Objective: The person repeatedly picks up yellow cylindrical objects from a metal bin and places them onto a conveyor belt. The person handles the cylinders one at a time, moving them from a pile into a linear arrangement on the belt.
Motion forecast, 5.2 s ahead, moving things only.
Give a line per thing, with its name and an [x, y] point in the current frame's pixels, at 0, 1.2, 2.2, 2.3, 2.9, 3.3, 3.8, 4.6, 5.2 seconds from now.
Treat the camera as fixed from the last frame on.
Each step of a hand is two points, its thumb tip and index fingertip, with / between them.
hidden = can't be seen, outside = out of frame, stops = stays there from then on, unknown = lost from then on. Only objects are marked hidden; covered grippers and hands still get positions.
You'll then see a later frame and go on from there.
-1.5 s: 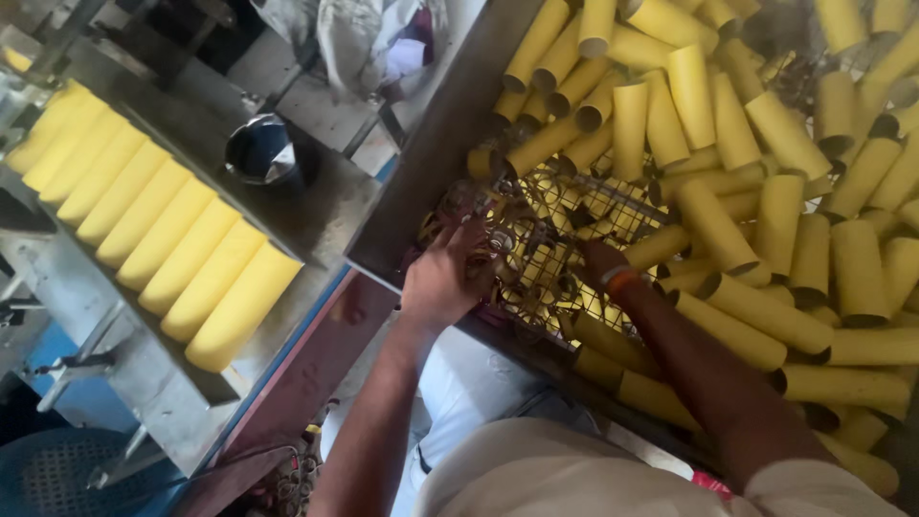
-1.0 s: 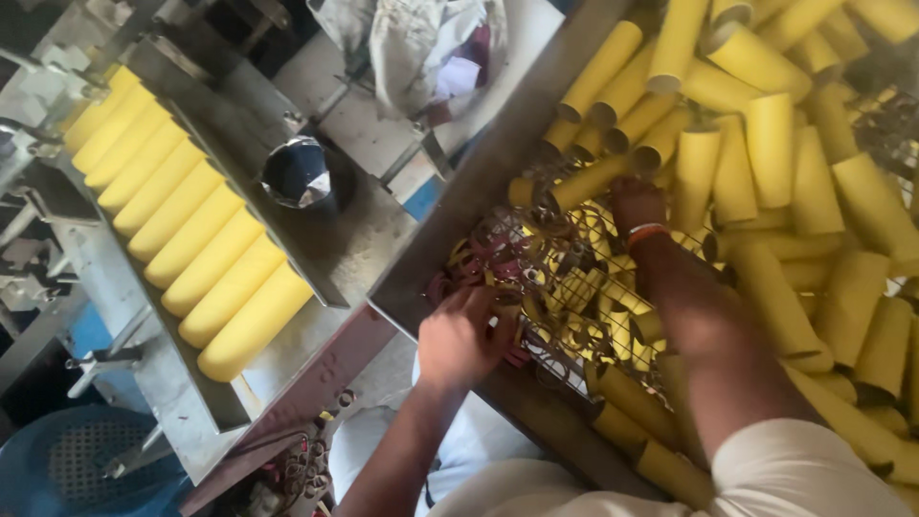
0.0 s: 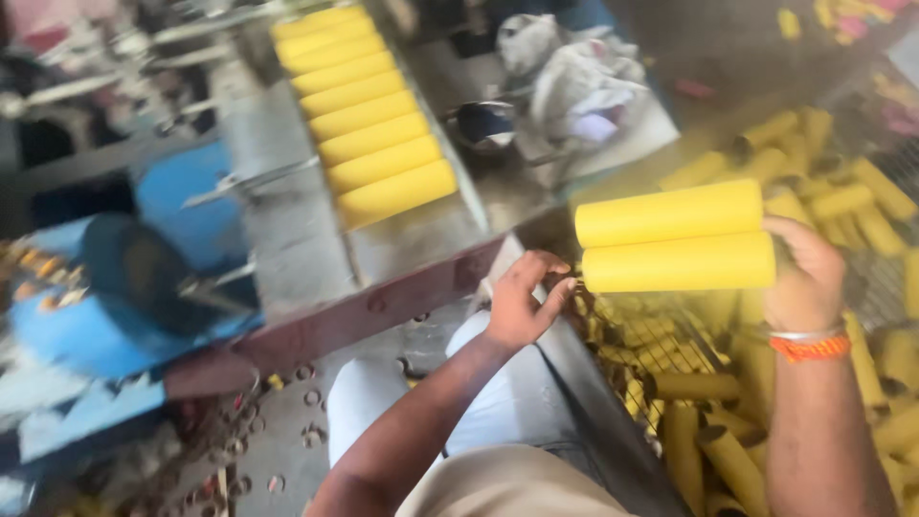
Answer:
yellow cardboard tube: [669, 213] [402, 185] [380, 140] stops
yellow cardboard tube: [678, 263] [412, 218] [388, 178] stops
yellow cardboard tube: hidden hidden hidden hidden hidden [749, 331] [527, 170] [375, 159] [375, 159]
yellow cardboard tube: hidden hidden hidden hidden hidden [772, 368] [537, 222] [388, 189] [388, 189]
left hand: [571, 283]/[561, 270] [420, 246]/[389, 173] [634, 316]/[633, 282] [629, 311]/[625, 289] [634, 311]/[631, 282] [626, 323]/[627, 285] [516, 279]/[470, 191] [574, 280]/[577, 220] [604, 302]/[601, 271]
right hand: [752, 231]/[751, 215] [517, 177]/[511, 164] [723, 275]/[742, 257] [722, 275]/[739, 256] [728, 342]/[728, 328] [775, 321]/[767, 323] [594, 181]/[593, 181] [667, 350]/[675, 337] [651, 328]/[661, 305]

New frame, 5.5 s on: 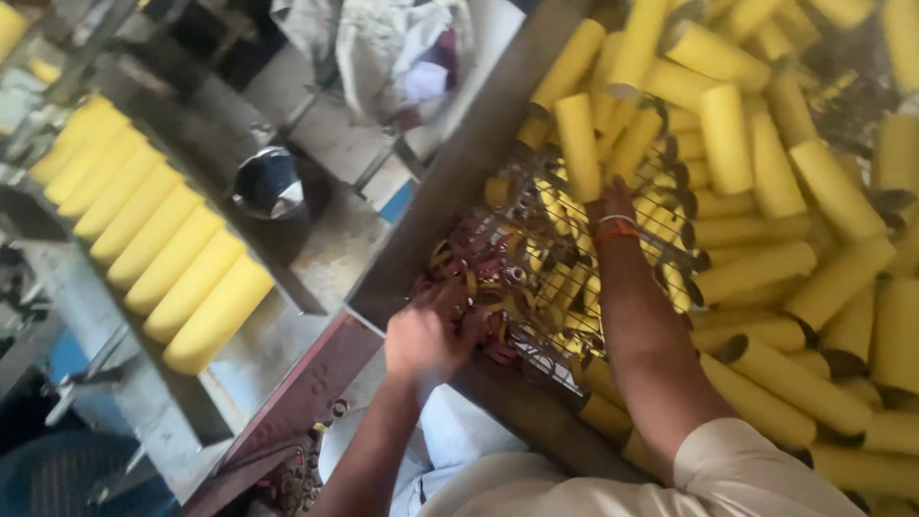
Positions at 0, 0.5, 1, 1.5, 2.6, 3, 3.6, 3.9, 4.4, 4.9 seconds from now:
yellow cardboard tube: [577, 146] [584, 192] [302, 250] [246, 313] [179, 299] [179, 299] [179, 299] [179, 299] [179, 299] hidden
yellow cardboard tube: [630, 148] [577, 235] [302, 342] [259, 355] [205, 326] [205, 326] [205, 326] [205, 326] [205, 326] hidden
yellow cardboard tube: hidden hidden hidden hidden [633, 196] [594, 210] [234, 326] [243, 328] [200, 329] [200, 329]
yellow cardboard tube: hidden hidden hidden hidden [588, 233] [587, 245] [285, 366] [277, 350] [245, 356] [245, 356]
yellow cardboard tube: hidden hidden hidden hidden [540, 199] [540, 199] [540, 199] [540, 199] [540, 199] [635, 160]
left hand: [479, 312]/[465, 289] [474, 309]/[458, 274] [331, 383]/[198, 349] [303, 357]/[208, 311] [486, 334]/[471, 308] [481, 339]/[464, 303] [296, 420]/[159, 387] [288, 394]/[200, 339] [516, 358]/[481, 291] [512, 354]/[488, 324]
right hand: [589, 184]/[600, 171] [632, 203]/[628, 192] [344, 239]/[322, 210] [421, 250]/[417, 237] [630, 231]/[659, 216] [643, 222]/[668, 195] [278, 304]/[258, 274] [281, 309]/[267, 305] [577, 233]/[602, 217] [645, 176]/[683, 157]

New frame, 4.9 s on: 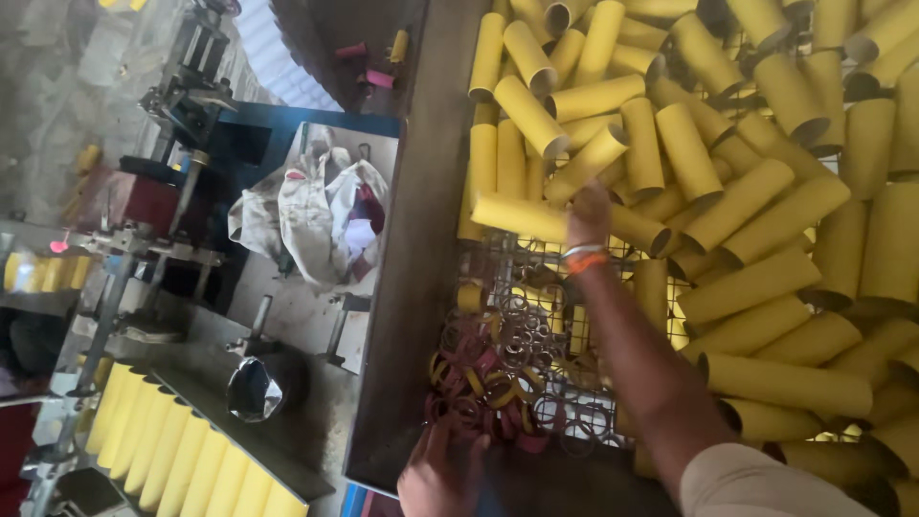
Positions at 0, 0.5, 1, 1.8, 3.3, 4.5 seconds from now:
yellow cardboard tube: hidden [598, 229] [358, 359] outside outside outside
yellow cardboard tube: [520, 217] [536, 287] [335, 513] outside outside outside
yellow cardboard tube: hidden hidden hidden hidden [608, 322] [433, 392]
left hand: [484, 436]/[454, 413] [465, 439]/[436, 410] outside outside [437, 497]/[412, 461] outside/[287, 515]
right hand: [572, 204]/[600, 173] [576, 253]/[575, 249] [443, 313]/[429, 294] [256, 460]/[232, 449] [621, 271]/[624, 239] [453, 324]/[429, 312]

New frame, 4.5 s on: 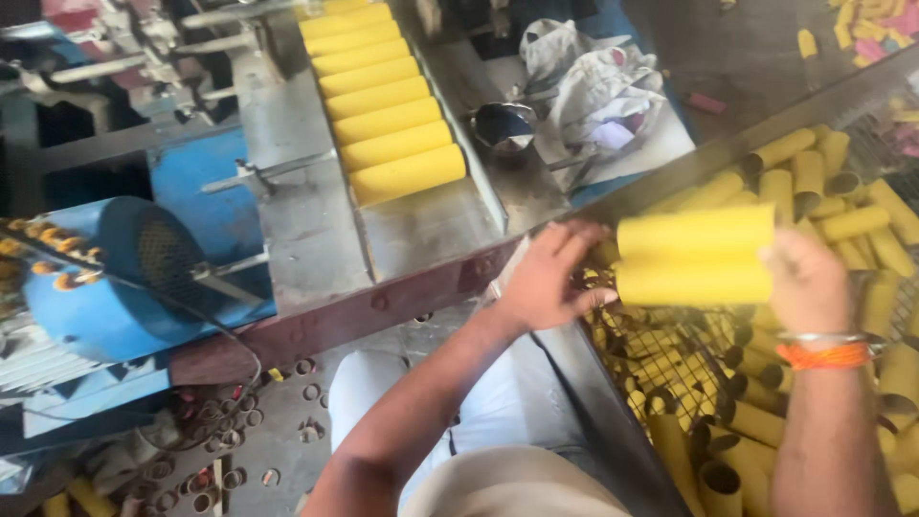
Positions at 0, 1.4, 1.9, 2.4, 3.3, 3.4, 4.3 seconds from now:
yellow cardboard tube: [695, 234] [408, 150] [408, 150] [408, 150] [408, 150] [408, 150] hidden
yellow cardboard tube: [694, 279] [419, 179] [419, 179] [419, 179] [419, 179] [419, 179] hidden
yellow cardboard tube: hidden hidden hidden [714, 336] [438, 191] [431, 189] [402, 170]
yellow cardboard tube: hidden hidden hidden [735, 367] [456, 226] [450, 218] [416, 199]
left hand: [614, 299]/[605, 229] [618, 333]/[619, 307] [627, 319]/[631, 296] [644, 334]/[646, 286] [450, 254]/[426, 168] [433, 257]/[415, 180] [631, 346]/[639, 314]
right hand: [762, 261]/[756, 240] [704, 413]/[704, 394] [698, 399]/[698, 381] [746, 345]/[732, 338] [511, 191]/[492, 177] [545, 200]/[533, 175] [707, 371]/[710, 368]

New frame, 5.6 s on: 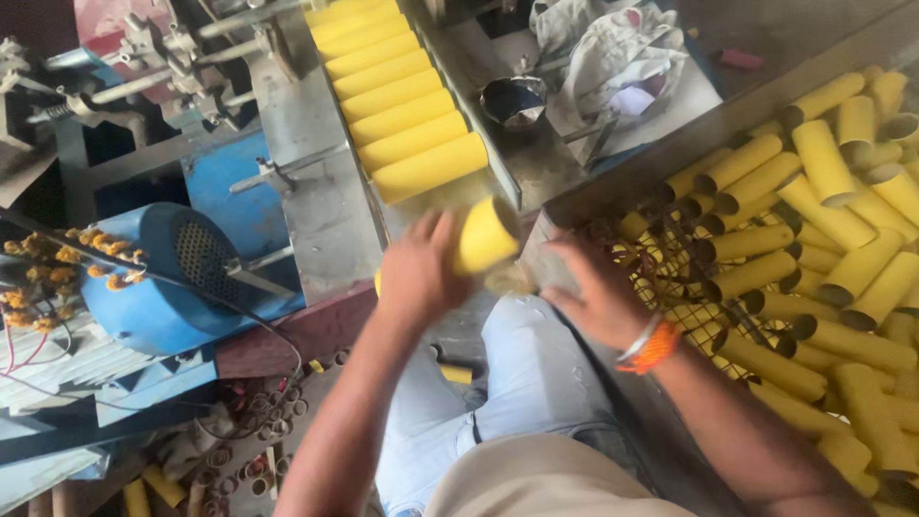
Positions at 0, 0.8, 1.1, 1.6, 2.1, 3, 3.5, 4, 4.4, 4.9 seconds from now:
yellow cardboard tube: [457, 247] [422, 172] [422, 172] [422, 172] [422, 172] hidden hidden hidden hidden hidden
yellow cardboard tube: hidden [751, 256] [751, 256] [729, 261] [588, 175] [407, 143] stops
yellow cardboard tube: hidden [755, 288] [755, 288] [743, 288] [617, 223] [420, 173] stops
yellow cardboard tube: hidden hidden hidden hidden hidden hidden hidden hidden [698, 218] [433, 187]
yellow cardboard tube: hidden hidden hidden hidden hidden hidden hidden hidden [716, 264] [456, 219]
left hand: [476, 274]/[458, 211] [689, 283]/[668, 200] [689, 286]/[656, 219] [690, 301]/[657, 230] [593, 281]/[564, 207] [658, 307]/[656, 223] [648, 306]/[651, 266] [644, 299]/[645, 272] [670, 293]/[648, 210] [473, 252]/[439, 159]
right hand: [552, 288]/[549, 251] [730, 337]/[763, 318] [698, 294]/[698, 281] [743, 246]/[726, 236] [674, 200]/[669, 184] [741, 361]/[754, 341] [708, 337]/[710, 330] [755, 322]/[752, 320] [787, 237]/[773, 219] [518, 179]/[492, 168]

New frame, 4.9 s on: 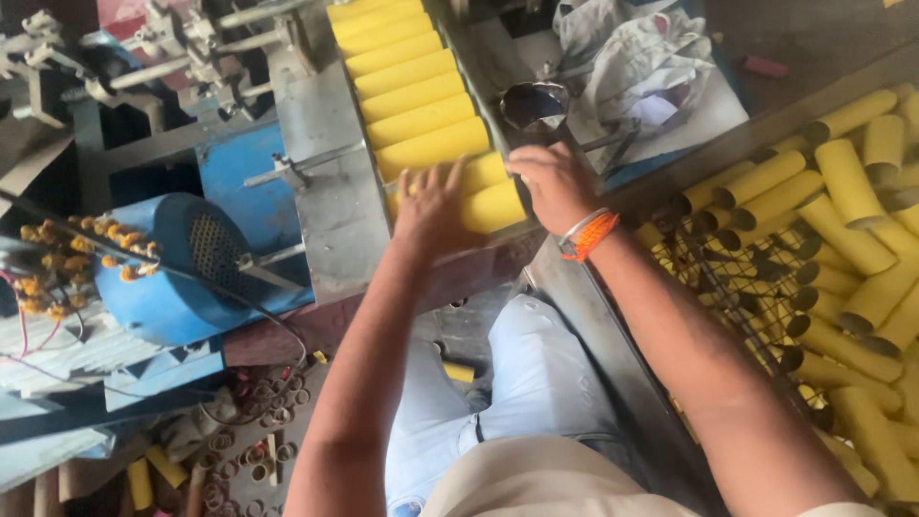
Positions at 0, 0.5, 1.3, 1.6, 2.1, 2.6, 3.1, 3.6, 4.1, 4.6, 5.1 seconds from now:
yellow cardboard tube: [452, 180] [434, 125] [434, 125] [434, 125] [434, 125] [434, 125] [434, 125] hidden hidden hidden hidden
yellow cardboard tube: [474, 213] [445, 154] [445, 154] [445, 154] [445, 154] [445, 154] [445, 154] hidden hidden hidden hidden
yellow cardboard tube: hidden hidden hidden hidden hidden [679, 152] [465, 173] [435, 155] stops
yellow cardboard tube: hidden hidden [642, 344] [673, 352] [681, 301] [694, 212] [481, 203] [447, 185] stops
yellow cardboard tube: hidden hidden [739, 291] [739, 291] [739, 291] [739, 291] [739, 291] [739, 291] [742, 294] [752, 270] [606, 161]
yellow cardboard tube: hidden hidden [710, 298] [710, 298] [710, 298] [710, 298] [710, 298] [710, 298] [703, 296] [730, 297] [614, 218]
left hand: [489, 245]/[459, 153] [624, 278]/[621, 200] [672, 314]/[679, 267] [673, 308]/[678, 271] [666, 317]/[665, 275] [563, 256]/[529, 184] [474, 234]/[445, 163] [686, 318]/[686, 253] [691, 330]/[695, 291] [681, 322]/[689, 280] [587, 285]/[575, 224]
right hand: [537, 174]/[511, 162] [729, 336]/[726, 323] [656, 348]/[666, 327] [716, 339]/[733, 316] [671, 335]/[659, 319] [792, 176]/[796, 139] [584, 147]/[584, 143] [745, 339]/[767, 335] [722, 323]/[752, 329] [777, 300]/[788, 283] [701, 170]/[719, 125]

